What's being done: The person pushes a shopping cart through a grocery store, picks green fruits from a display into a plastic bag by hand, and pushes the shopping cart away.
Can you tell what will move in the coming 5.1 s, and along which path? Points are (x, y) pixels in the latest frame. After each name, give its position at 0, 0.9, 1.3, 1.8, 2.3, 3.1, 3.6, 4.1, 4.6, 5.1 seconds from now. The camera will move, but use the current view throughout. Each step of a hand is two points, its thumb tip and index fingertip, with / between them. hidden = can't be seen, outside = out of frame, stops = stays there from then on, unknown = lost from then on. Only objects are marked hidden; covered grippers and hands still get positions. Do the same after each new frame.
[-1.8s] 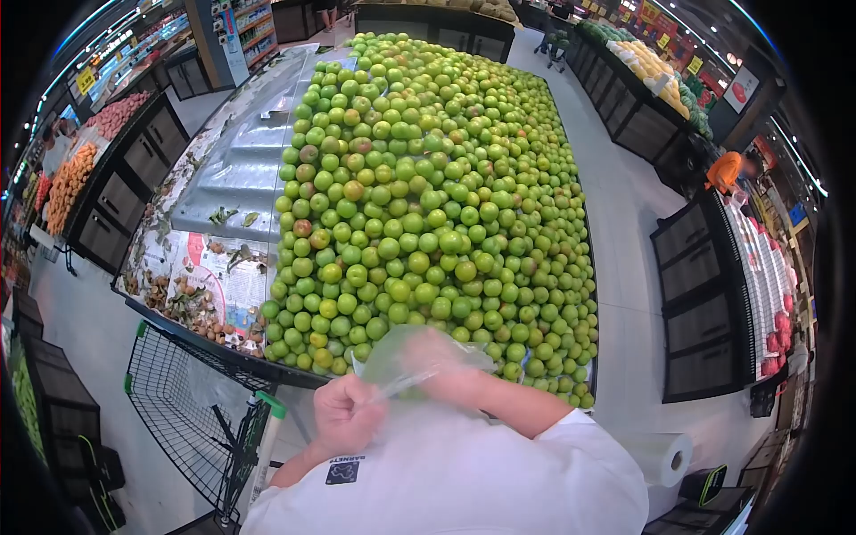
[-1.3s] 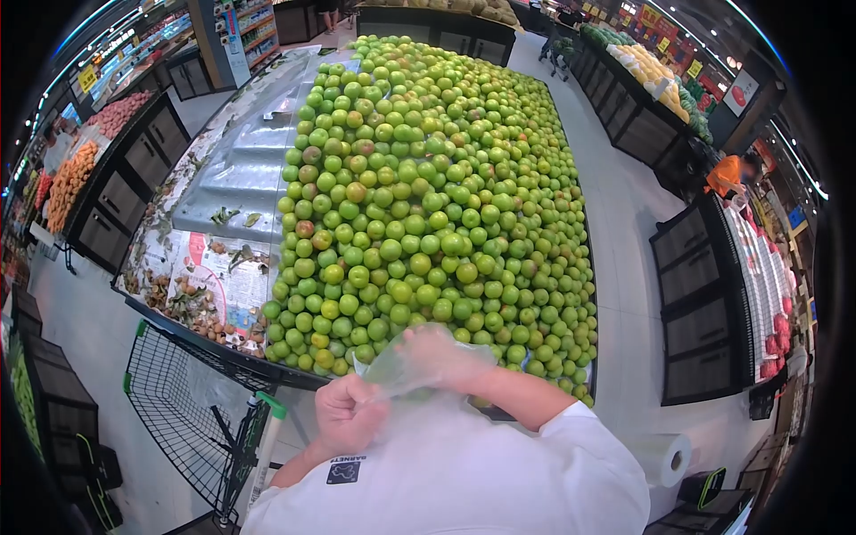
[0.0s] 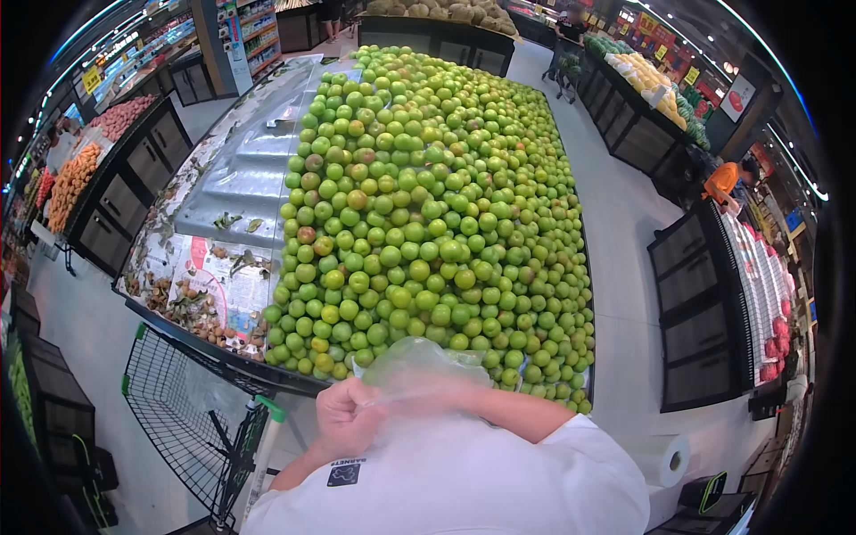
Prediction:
clear plastic produce bag: (421, 380) (424, 380) (424, 378) (433, 378) (431, 372) (439, 368) (427, 367) (428, 369) stops
round green fruit: hidden hidden hidden (519, 287) (457, 226) hidden hidden hidden hidden hidden
left hand: (382, 405)/(364, 413) (385, 409)/(370, 418) (382, 407)/(366, 416) (375, 396)/(358, 412) (373, 392)/(356, 410) (381, 386)/(364, 398) (387, 392)/(370, 404) (389, 397)/(376, 410) (393, 398)/(374, 406) (378, 391)/(362, 407)
right hand: (394, 410)/(376, 393) (386, 410)/(379, 404) (383, 413)/(371, 398) (503, 301)/(492, 274) (453, 233)/(454, 222) (400, 391)/(395, 389) (368, 393)/(377, 386) (375, 394)/(379, 391) (367, 390)/(369, 390) (403, 412)/(385, 380)

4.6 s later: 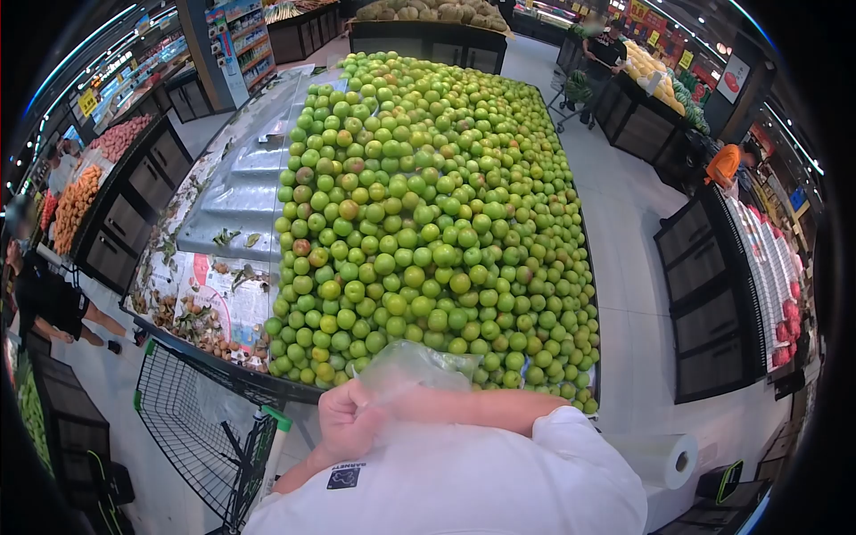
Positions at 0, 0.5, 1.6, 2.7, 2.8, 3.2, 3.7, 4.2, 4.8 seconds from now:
round green fruit: hidden (395, 400) (471, 195) hidden hidden hidden hidden hidden hidden
round green fruit: hidden hidden hidden (462, 185) (464, 215) hidden hidden hidden hidden
left hand: (380, 407)/(363, 415) (365, 400)/(352, 416) (358, 396)/(344, 411) (357, 399)/(345, 413) (358, 396)/(346, 411) (380, 396)/(367, 404) (401, 415)/(375, 416) (389, 407)/(395, 380) (387, 395)/(392, 385)
right hand: (366, 397)/(369, 398) (399, 420)/(380, 388) (451, 203)/(474, 190) (454, 189)/(458, 173) (446, 215)/(450, 199) (402, 392)/(396, 389) (394, 390)/(397, 385) (406, 386)/(405, 379) (410, 392)/(417, 382)

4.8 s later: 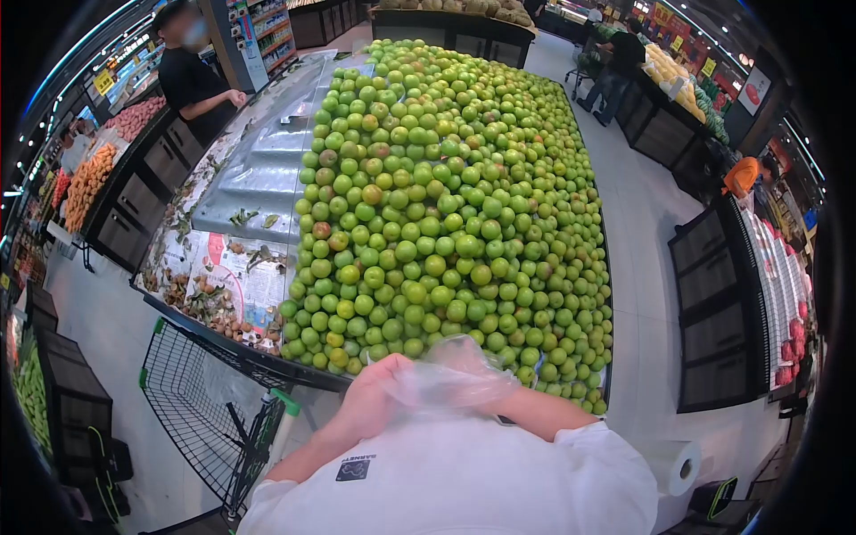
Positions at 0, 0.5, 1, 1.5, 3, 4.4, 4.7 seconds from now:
clear plastic produce bag: (445, 380) (453, 380) (442, 376) (441, 367) (444, 358) (439, 367) (445, 365)
round green fruit: hidden hidden hidden (421, 375) (426, 210) hidden hidden
round green fruit: hidden hidden hidden hidden hidden (470, 351) (514, 183)
left hand: (404, 384)/(410, 374) (434, 389)/(432, 386) (417, 363)/(416, 370) (402, 349)/(403, 357) (396, 347)/(398, 357) (392, 345)/(395, 353) (388, 348)/(390, 356)
right hand: (426, 382)/(433, 372) (437, 398)/(441, 386) (425, 408)/(413, 388) (430, 392)/(413, 369) (426, 225)/(420, 202) (470, 364)/(449, 347) (504, 185)/(503, 176)

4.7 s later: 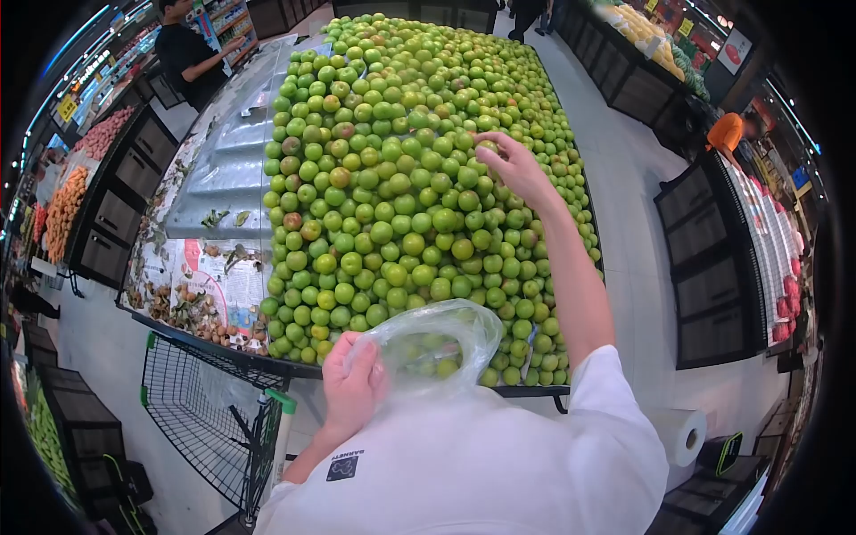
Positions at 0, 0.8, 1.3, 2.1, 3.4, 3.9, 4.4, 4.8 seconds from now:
clear plastic produce bag: (431, 353) (432, 345) (433, 355) (450, 387) (408, 376) (413, 374) (415, 373) (420, 369)
round green fruit: hidden (465, 111) hidden hidden (478, 247) (373, 257) hidden hidden
left hand: (369, 341)/(372, 349) (372, 334)/(376, 340) (373, 334)/(375, 346) (443, 389)/(440, 392) (343, 358)/(346, 366) (347, 357)/(351, 365) (347, 357)/(351, 365) (372, 351)/(375, 357)
right hand: (477, 153)/(476, 143) (457, 116)/(459, 101) (453, 300)/(442, 292) (428, 379)/(429, 372) (477, 252)/(470, 239) (375, 271)/(367, 248) (376, 275)/(371, 250) (418, 385)/(415, 380)

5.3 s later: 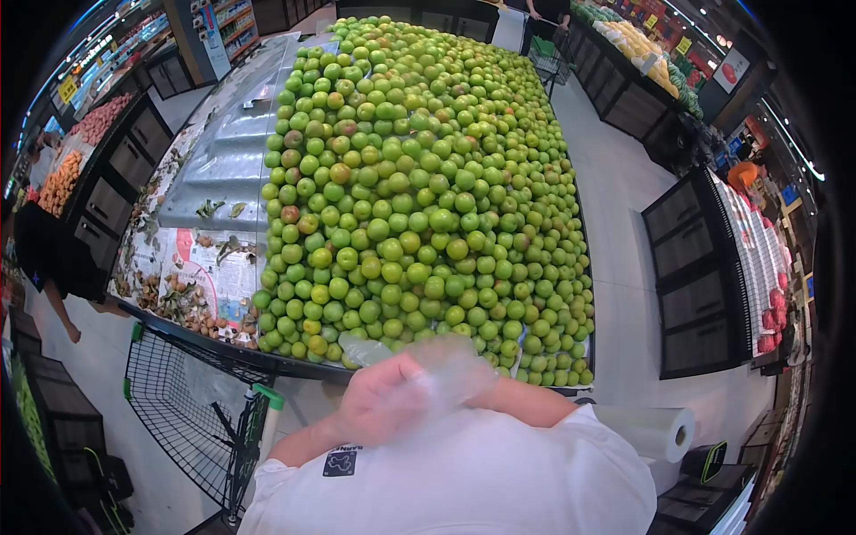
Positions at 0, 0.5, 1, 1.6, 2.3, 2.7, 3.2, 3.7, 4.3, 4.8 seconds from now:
wire shopping cart with green trim: (199, 412) (199, 412) (199, 412) (199, 412) (199, 412) (199, 412) (199, 412) (199, 412) (199, 412) (202, 442)
clear plastic produce bag: (431, 377) (424, 387) (425, 394) (428, 386) (446, 360) (351, 314) (376, 315) (386, 328) (321, 406) (216, 450)
round green fruit: hidden hidden hidden hidden (413, 368) (512, 271) (501, 241) hidden hidden hidden
left hand: (428, 393)/(422, 394) (421, 416)/(413, 405) (434, 416)/(423, 403) (418, 415)/(423, 399) (376, 344)/(387, 335) (289, 340)/(302, 328) (305, 337)/(312, 324) (310, 337)/(324, 329) (279, 409)/(287, 411) (241, 479)/(247, 480)
right hand: (407, 390)/(416, 375) (399, 400)/(408, 384) (394, 409)/(400, 392) (397, 410)/(398, 388) (432, 370)/(426, 349) (501, 277)/(505, 260) (494, 248)/(497, 231) (458, 332)/(450, 266) (364, 403)/(352, 392) (258, 405)/(246, 400)

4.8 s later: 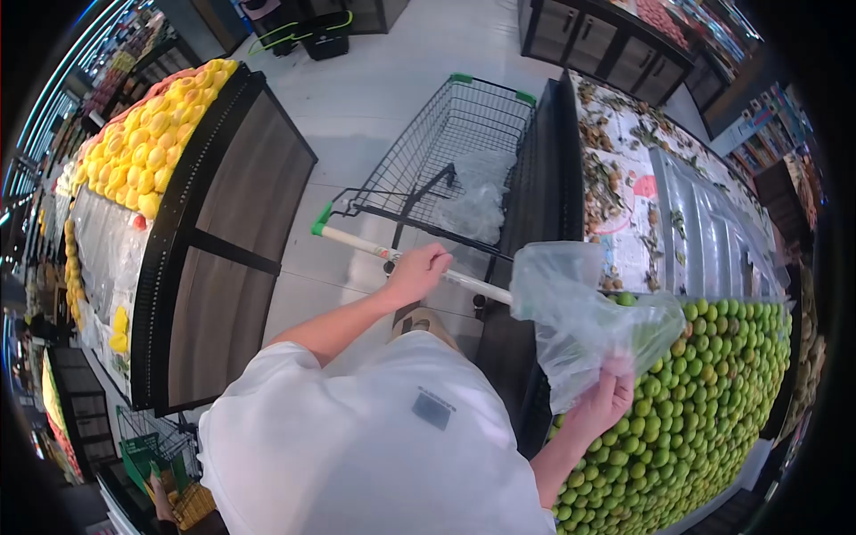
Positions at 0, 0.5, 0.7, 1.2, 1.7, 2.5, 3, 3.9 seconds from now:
wire shopping cart with green trim: (441, 181) (444, 171) (441, 168) (447, 154) (458, 128) (464, 82) (477, 62) (521, 46)
clear plastic produce bag: (586, 321) (464, 173) (437, 149) stops
left hand: (447, 260)/(443, 265) (384, 231)/(378, 220) (369, 230)/(360, 222) (365, 209)/(356, 205) (377, 163)/(369, 161) (395, 91)/(387, 92) (407, 58)/(401, 60) (459, 18)/(454, 20)
right hand: (604, 357)/(607, 343) (476, 215)/(491, 192) (460, 245)/(470, 231) (458, 237)/(461, 247) (463, 186)/(473, 199) (478, 110)/(487, 124) (478, 72)/(484, 88) (500, 44)/(503, 55)

